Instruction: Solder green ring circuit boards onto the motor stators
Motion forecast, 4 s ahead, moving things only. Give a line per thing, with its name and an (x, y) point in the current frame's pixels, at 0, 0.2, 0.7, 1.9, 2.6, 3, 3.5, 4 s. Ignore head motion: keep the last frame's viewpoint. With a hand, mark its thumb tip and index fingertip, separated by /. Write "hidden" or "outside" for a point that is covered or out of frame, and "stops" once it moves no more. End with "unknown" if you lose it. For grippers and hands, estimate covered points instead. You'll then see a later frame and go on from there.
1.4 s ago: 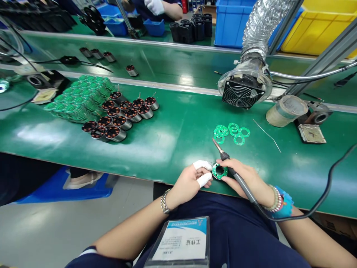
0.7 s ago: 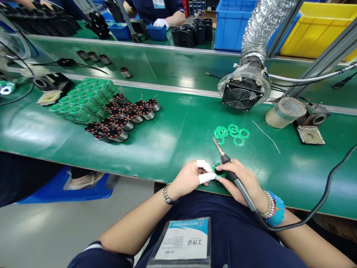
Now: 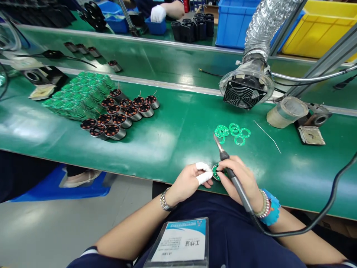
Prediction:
soldering iron: (235, 180) (258, 188) (267, 195) (240, 181) (275, 206) (272, 206) (289, 203) (307, 149)
right hand: (223, 172)/(218, 167) (238, 179)/(233, 171) (245, 189)/(237, 185) (223, 183)/(227, 168) (253, 197)/(244, 188) (249, 197)/(239, 189) (263, 193)/(256, 184) (292, 138)/(290, 130)

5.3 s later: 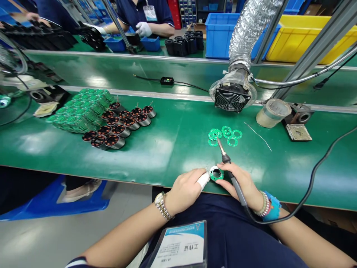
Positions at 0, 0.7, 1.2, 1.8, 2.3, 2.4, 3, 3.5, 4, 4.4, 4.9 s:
left hand: (204, 183)/(209, 177) (206, 182)/(207, 179) (206, 180)/(208, 174) (211, 175)/(209, 181) (213, 173)/(208, 174) (212, 169)/(209, 166) (208, 174)/(206, 182) (206, 173)/(205, 182) (205, 175)/(208, 175) stops

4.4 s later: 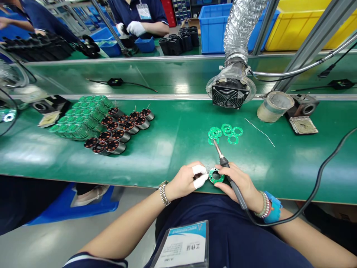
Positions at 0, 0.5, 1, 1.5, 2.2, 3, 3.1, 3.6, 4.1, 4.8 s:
soldering iron: (233, 183) (234, 183) (232, 183) (237, 180) (231, 181) (231, 182) (231, 182) (231, 181) (244, 151) (243, 153)
motor stator with green ring board attached: (216, 176) (217, 176) (216, 176) (215, 178) (214, 177) (214, 174) (214, 174) (214, 174) (205, 130) (190, 61)
left hand: (208, 176)/(207, 178) (208, 175)/(209, 176) (216, 175)/(210, 171) (211, 175)/(208, 178) (204, 183)/(208, 178) (206, 178)/(207, 178) (207, 178)/(208, 178) (215, 173)/(209, 168) (209, 149)/(206, 138) (195, 99)/(190, 87)
right hand: (218, 184)/(217, 175) (218, 184)/(217, 174) (218, 183)/(217, 175) (221, 180)/(219, 167) (218, 182)/(215, 173) (218, 182)/(215, 174) (218, 182)/(215, 174) (217, 183)/(215, 175) (239, 148)/(233, 143) (237, 152)/(230, 145)

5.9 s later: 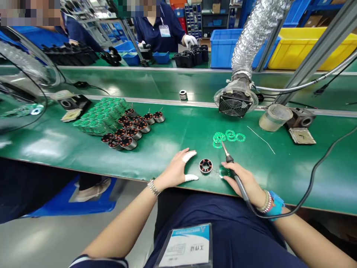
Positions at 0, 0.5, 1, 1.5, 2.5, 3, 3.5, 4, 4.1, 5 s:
soldering iron: (237, 179) (240, 180) (241, 179) (259, 183) (258, 185) (257, 186) (258, 184) (254, 180) (257, 178) (240, 161)
copper-wound motor stator: (206, 167) (209, 174) (209, 179) (205, 172) (207, 172) (207, 172) (207, 172) (212, 172) stops
green ring circuit board: (224, 173) (223, 174) (225, 172) (224, 172) (224, 172) (224, 172) (224, 172) (235, 174) (236, 172) (224, 165)
left hand: (198, 177)/(197, 153) (213, 185)/(210, 168) (213, 189)/(213, 173) (209, 181)/(210, 166) (210, 180)/(211, 165) (210, 180)/(211, 164) (211, 179)/(212, 164) (215, 183)/(214, 164) stops
right hand: (227, 177)/(223, 168) (226, 176)/(224, 168) (228, 176)/(226, 168) (246, 181)/(241, 174) (243, 182)/(239, 178) (244, 183)/(238, 179) (245, 183)/(242, 176) (241, 176)/(236, 169) (240, 173)/(239, 164) (233, 164)/(224, 157)

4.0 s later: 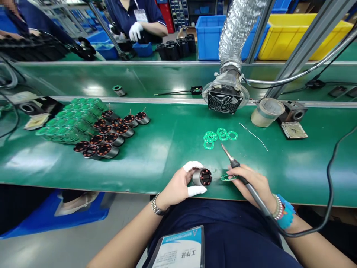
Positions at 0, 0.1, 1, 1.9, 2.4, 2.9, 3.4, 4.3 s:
soldering iron: (247, 184) (250, 181) (231, 165) (238, 163) (219, 175) (222, 174) (227, 173) (225, 170)
green ring circuit board: (228, 177) (229, 175) (215, 169) (216, 168) (206, 176) (207, 175) (204, 177) (205, 178)
right hand: (233, 179)/(228, 173) (232, 177)/(231, 167) (223, 169)/(214, 161) (217, 171)/(218, 154) (207, 186)/(202, 170) (210, 185)/(207, 167) (218, 176)/(214, 159) (217, 170)/(212, 159)

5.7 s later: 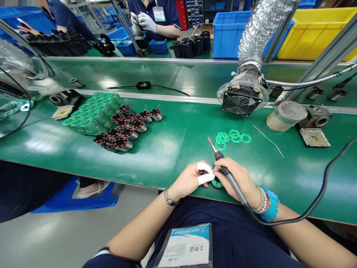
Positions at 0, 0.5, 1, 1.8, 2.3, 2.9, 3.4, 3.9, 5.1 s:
soldering iron: (230, 177) (249, 186) (262, 197) (251, 189) (238, 187) (235, 189) (227, 189) (261, 196) (239, 184)
left hand: (217, 177)/(213, 177) (214, 176)/(211, 178) (212, 174)/(210, 179) (212, 174)/(210, 177) (211, 184)/(211, 181) (217, 182)/(214, 181) (216, 181)/(214, 182) (214, 180)/(212, 181) (212, 186)/(212, 183)
right hand: (218, 173)/(213, 168) (232, 177)/(229, 173) (243, 191)/(235, 185) (234, 183)/(228, 176) (223, 189)/(220, 174) (221, 185)/(216, 175) (218, 180)/(209, 176) (243, 192)/(235, 182) (225, 185)/(218, 175)

